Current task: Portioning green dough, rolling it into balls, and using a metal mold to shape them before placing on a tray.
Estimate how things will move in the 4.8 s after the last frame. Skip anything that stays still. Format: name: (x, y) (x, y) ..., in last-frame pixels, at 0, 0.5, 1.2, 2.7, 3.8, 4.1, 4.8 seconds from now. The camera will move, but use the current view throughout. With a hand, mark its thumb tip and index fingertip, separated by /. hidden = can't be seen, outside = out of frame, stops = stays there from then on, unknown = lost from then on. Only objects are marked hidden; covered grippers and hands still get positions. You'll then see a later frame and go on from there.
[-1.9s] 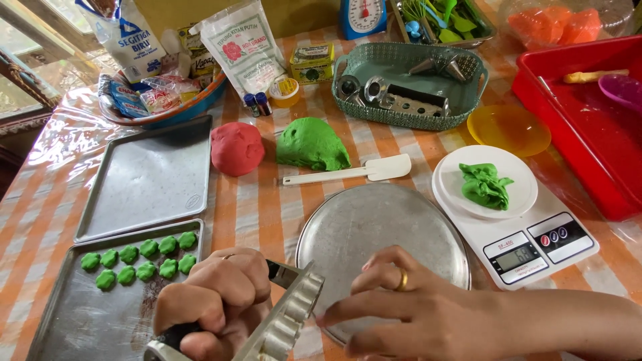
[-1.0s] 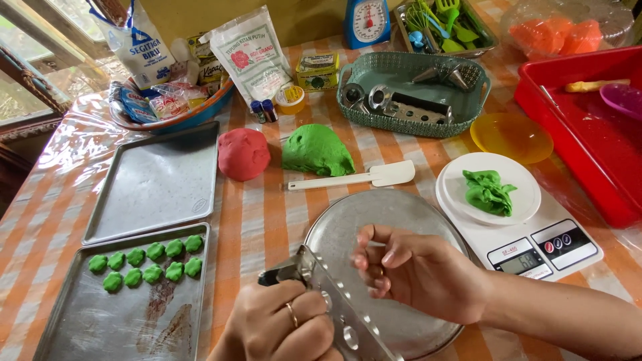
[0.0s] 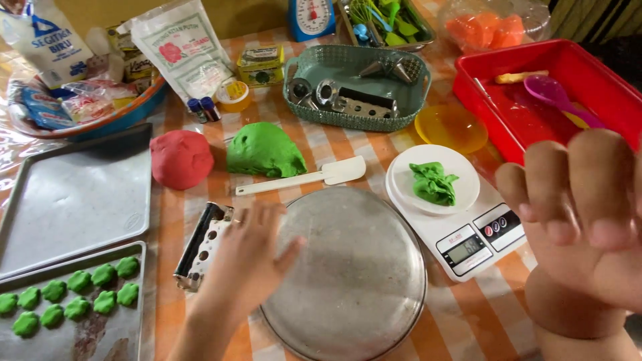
small lump of green dough: (432, 183) (424, 179) (445, 183) (484, 145) (512, 162) (494, 146) (527, 155)
left hand: (303, 239)/(284, 215) (361, 350)/(361, 248) (358, 350)/(355, 247) (358, 352)/(349, 253) stops
right hand: (638, 228)/outside (405, 191)/(396, 161) (429, 170)/(432, 182) (504, 128)/(471, 142) (512, 127)/(511, 150) (539, 125)/(491, 121) (536, 124)/(531, 140)

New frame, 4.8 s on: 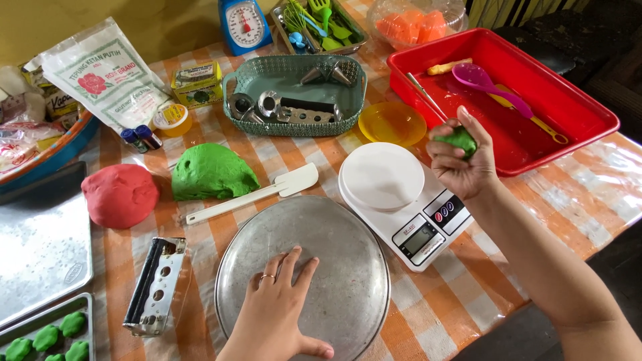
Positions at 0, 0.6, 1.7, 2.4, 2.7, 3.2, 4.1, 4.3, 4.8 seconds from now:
small lump of green dough: (456, 141) (404, 146) (315, 306) (299, 299) (299, 299) (299, 299) (299, 299) (299, 299) (284, 288)
left hand: (335, 359)/(313, 260) outside/(313, 269) (260, 305)/(251, 291) (284, 319)/(281, 305) (288, 315)/(284, 304) (285, 312)/(284, 305) (285, 310)/(286, 305) (308, 320)/(302, 290) (279, 306)/(271, 284)
right hand: (460, 112)/(458, 127) (419, 141)/(400, 125) (305, 291)/(273, 278) (317, 284)/(298, 275) (336, 296)/(358, 282) (327, 323)/(356, 305) (341, 194)/(376, 203) (334, 210)/(315, 193) (318, 322)/(274, 259)

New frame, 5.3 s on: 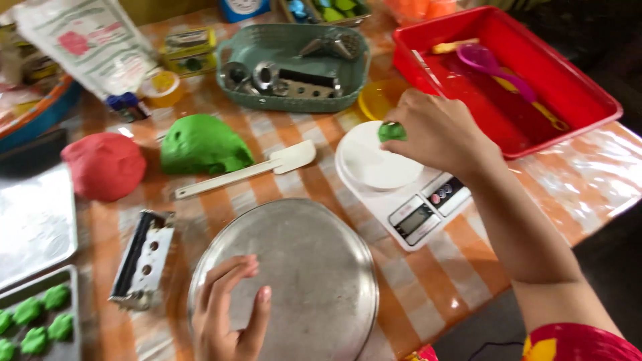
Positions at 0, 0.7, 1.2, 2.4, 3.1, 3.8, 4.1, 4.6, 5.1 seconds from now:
small lump of green dough: (391, 131) (382, 166) stops
white spatula: (257, 169) (257, 169) (257, 169) (265, 156) (223, 127) (238, 118) (232, 109) (236, 114) (269, 75)
left hand: (261, 286)/(255, 267) (262, 290)/(257, 280) (262, 290)/(259, 283) (247, 189)/(237, 180) (228, 179)/(231, 175) (253, 164)/(254, 153) (246, 162)/(249, 157) (291, 186)/(279, 163) (193, 199)/(182, 149)
right hand: (384, 147)/(388, 131) (404, 80)/(411, 98) (433, 63)/(438, 93) (285, 152)/(283, 152) (250, 174)/(246, 110) (237, 121)/(235, 118) (278, 104)/(261, 115) (231, 98)/(228, 105) (241, 130)/(237, 111)

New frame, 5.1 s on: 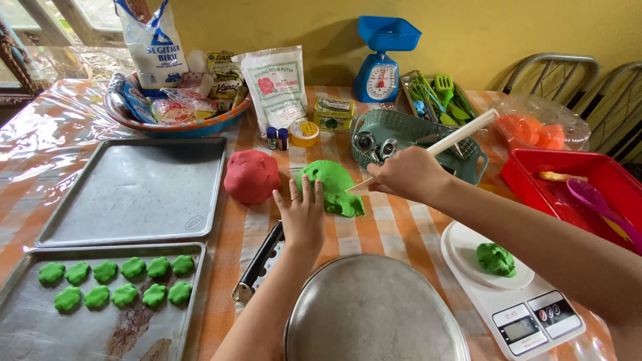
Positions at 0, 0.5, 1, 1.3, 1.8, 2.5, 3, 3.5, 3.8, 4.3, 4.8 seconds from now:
white spatula: (426, 152) (389, 137) (408, 150) (431, 158) (419, 165) (431, 192) (425, 191) (392, 149) (382, 159) (390, 163) (433, 168)
left hand: (306, 225)/(316, 183) (314, 217)/(326, 185) (315, 217)/(326, 184) (317, 219)/(326, 183) (339, 219)/(333, 201) (347, 222)/(339, 216) (331, 224)/(341, 207) (341, 227)/(344, 222) (340, 225)/(344, 224) (328, 239)/(341, 223) (335, 227)/(348, 217)
right hand: (378, 184)/(379, 169) (360, 186)/(376, 171) (356, 189)/(374, 180) (374, 193)/(397, 189) (369, 200)/(386, 193) (381, 198)/(402, 209) (370, 205)/(380, 205) (350, 190)/(367, 181) (353, 191)/(361, 188) (364, 198)/(371, 192) (387, 202)/(409, 198)

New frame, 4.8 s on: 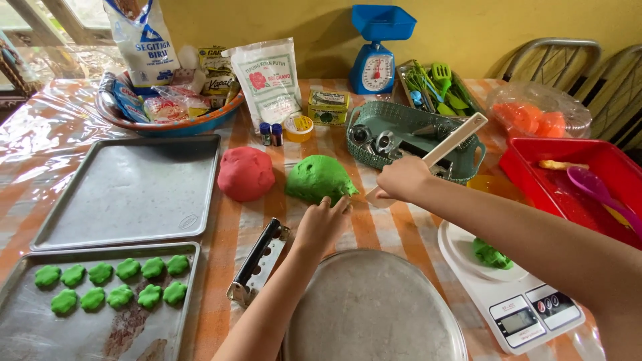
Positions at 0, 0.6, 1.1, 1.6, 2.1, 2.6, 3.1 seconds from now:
white spatula: (426, 161) (357, 145) (348, 149) (374, 159) (383, 150) (335, 161) (378, 159)
left hand: (329, 223)/(342, 213) (340, 237)/(343, 232) (335, 235)/(341, 232) (320, 223)/(327, 225) (299, 229)/(309, 222) (304, 225)/(313, 218) (329, 226)/(312, 196)
right hand: (381, 197)/(403, 192) (335, 190)/(350, 183) (328, 196)/(338, 185) (334, 197)/(345, 185) (345, 187)/(351, 174) (312, 186)/(318, 192) (347, 200)/(358, 193)

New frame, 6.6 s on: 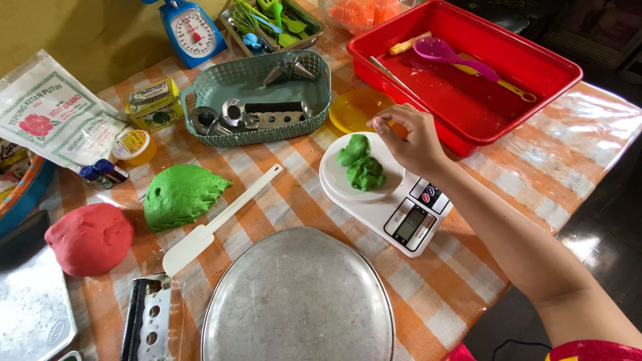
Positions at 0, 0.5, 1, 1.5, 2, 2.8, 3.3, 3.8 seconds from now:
small lump of green dough: (366, 173) (366, 173) (356, 176) (290, 320) (281, 332) outside outside (272, 347)
right hand: (375, 120)/(371, 127) (371, 134)/(365, 122) (341, 184)/(341, 166) (281, 356)/(283, 332) outside/(216, 324) outside/(222, 335) outside/(230, 353) (248, 331)/(250, 354)

